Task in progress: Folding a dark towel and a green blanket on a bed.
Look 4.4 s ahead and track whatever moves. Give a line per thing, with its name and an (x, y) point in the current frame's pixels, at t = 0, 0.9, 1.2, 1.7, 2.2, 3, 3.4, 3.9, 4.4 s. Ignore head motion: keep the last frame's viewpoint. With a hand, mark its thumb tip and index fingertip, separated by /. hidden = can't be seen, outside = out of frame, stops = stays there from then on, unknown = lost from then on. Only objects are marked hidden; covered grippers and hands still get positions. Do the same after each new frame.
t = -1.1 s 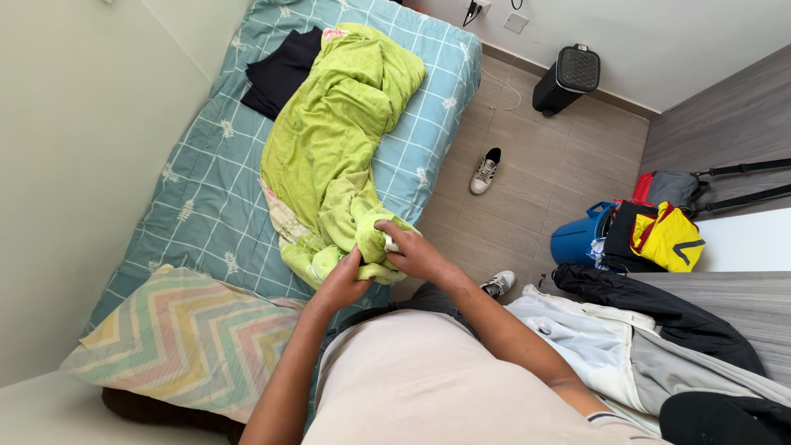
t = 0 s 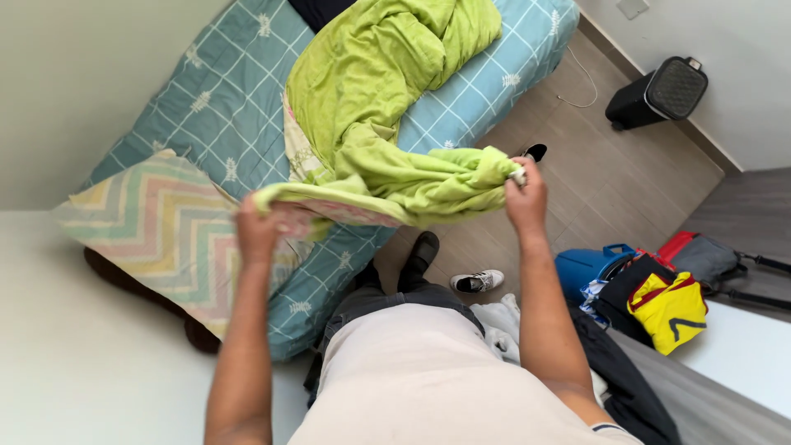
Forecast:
green blanket: (368, 111) (339, 130) (337, 137) (325, 157) (326, 121) (366, 104) (349, 94) (333, 74) (338, 87)
left hand: (279, 209)/(270, 196) (150, 211)/(175, 193) (125, 206)/(148, 188) (169, 242)/(175, 232) (369, 234)/(371, 218) (204, 148)/(204, 157) (362, 182)/(368, 211) (307, 133)/(319, 133) (238, 108)/(254, 104)
right hand: (510, 180)/(509, 164) (562, 129)/(556, 111) (528, 139)/(544, 113) (504, 158)/(507, 152) (352, 230)/(347, 222) (514, 142)/(518, 139) (356, 202)/(360, 182) (357, 208)/(366, 184) (454, 210)/(458, 198)

